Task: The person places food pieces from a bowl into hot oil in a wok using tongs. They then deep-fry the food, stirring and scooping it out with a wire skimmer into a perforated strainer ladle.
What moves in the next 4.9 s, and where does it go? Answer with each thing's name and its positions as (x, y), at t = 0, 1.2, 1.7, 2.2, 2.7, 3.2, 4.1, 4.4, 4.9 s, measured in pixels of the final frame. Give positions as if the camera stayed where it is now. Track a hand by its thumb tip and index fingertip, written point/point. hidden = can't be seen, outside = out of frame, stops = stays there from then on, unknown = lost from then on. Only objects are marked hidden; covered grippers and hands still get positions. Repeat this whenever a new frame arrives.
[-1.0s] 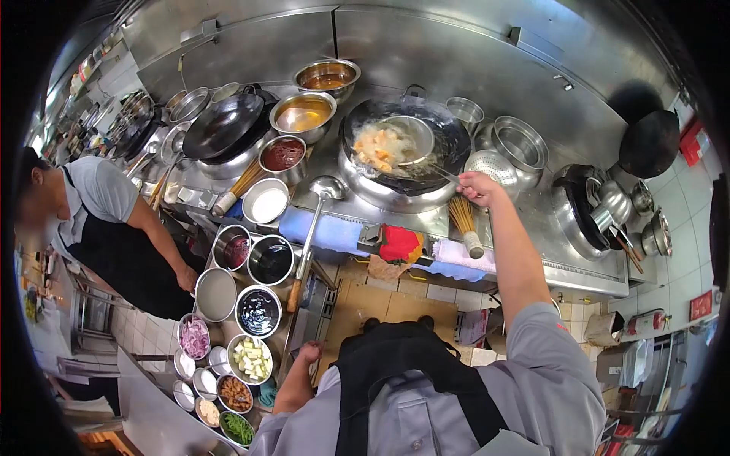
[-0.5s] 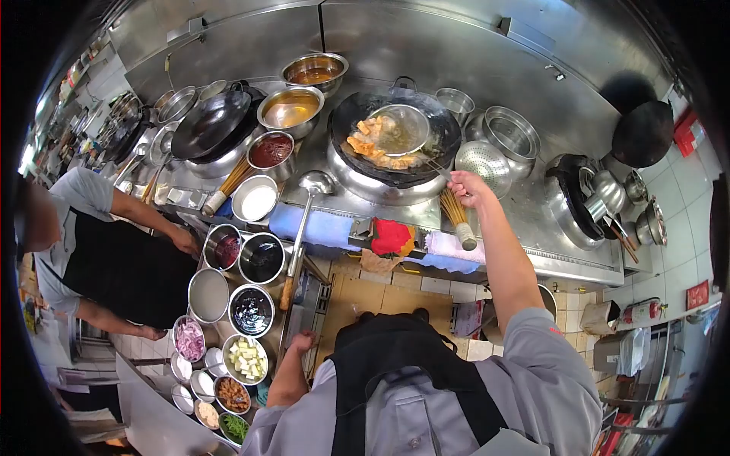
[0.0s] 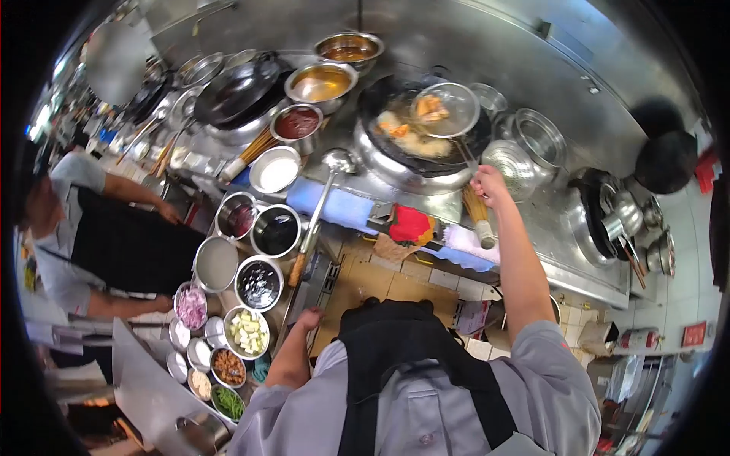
wire mesh skimmer: (446, 111) hidden (484, 98) (481, 98) (424, 128) (426, 134) (539, 143) (546, 163) (519, 105)
golden fried food pieces: (415, 129) hidden hidden (420, 127) (404, 124) (403, 130) (522, 137) (528, 162) (506, 176)
left hand: (322, 315)/(323, 313) (325, 309)/(326, 310) (327, 310)/(328, 309) (321, 314)/(322, 313) (319, 319)/(318, 318) (321, 316)/(320, 317) (325, 305)/(325, 305) (336, 297)/(336, 297) (326, 307)/(326, 307)
right hand: (477, 174)/(477, 167) (509, 164)/(507, 161) (525, 161)/(522, 155) (528, 153)/(527, 147) (487, 179)/(481, 177) (493, 184)/(486, 187) (568, 223)/(568, 218) (554, 236)/(555, 232) (544, 192)/(541, 187)

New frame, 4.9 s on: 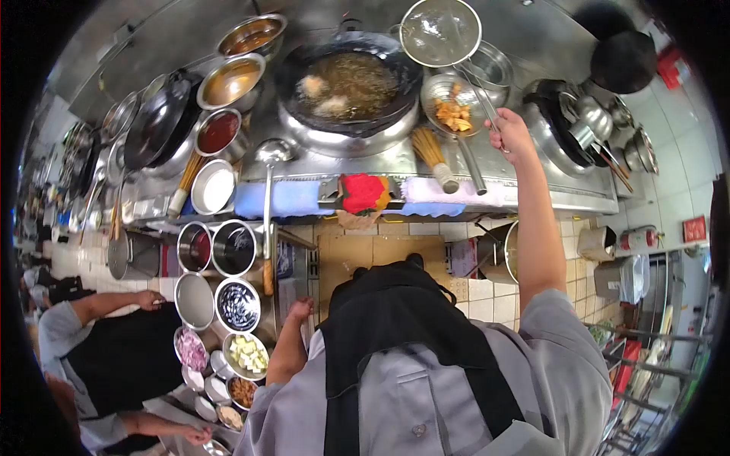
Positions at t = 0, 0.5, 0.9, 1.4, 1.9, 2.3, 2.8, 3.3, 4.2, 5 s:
wire mesh skimmer: (440, 32) (342, 83) (344, 86) (359, 86) (360, 89) (489, 62) (552, 86) (574, 102) (515, 46) (554, 166)
perforated steel strainer ladle: (454, 105) (454, 105) (454, 105) (454, 105) (454, 105) (454, 105) (454, 105) (454, 105) (471, 102) (512, 137)
golden fried food pieces: (453, 113) (453, 113) (453, 113) (453, 113) (453, 113) (453, 113) (453, 113) (453, 113) (469, 105) (511, 137)
left hand: (311, 300)/(312, 300) (315, 308)/(315, 307) (309, 306)/(310, 305) (325, 296)/(326, 295) (365, 294)/(364, 292) (420, 250)/(417, 256) (429, 233)/(422, 221) (458, 231)/(454, 227) (493, 171)/(490, 172) (484, 216)/(482, 211)
right hand: (495, 118)/(491, 114) (416, 124)/(414, 126) (434, 119)/(430, 121) (459, 111)/(453, 114) (449, 118)/(444, 121) (541, 149)/(536, 143) (564, 169)/(563, 165) (590, 184)/(588, 180) (537, 136)/(541, 124) (527, 270)/(526, 260)

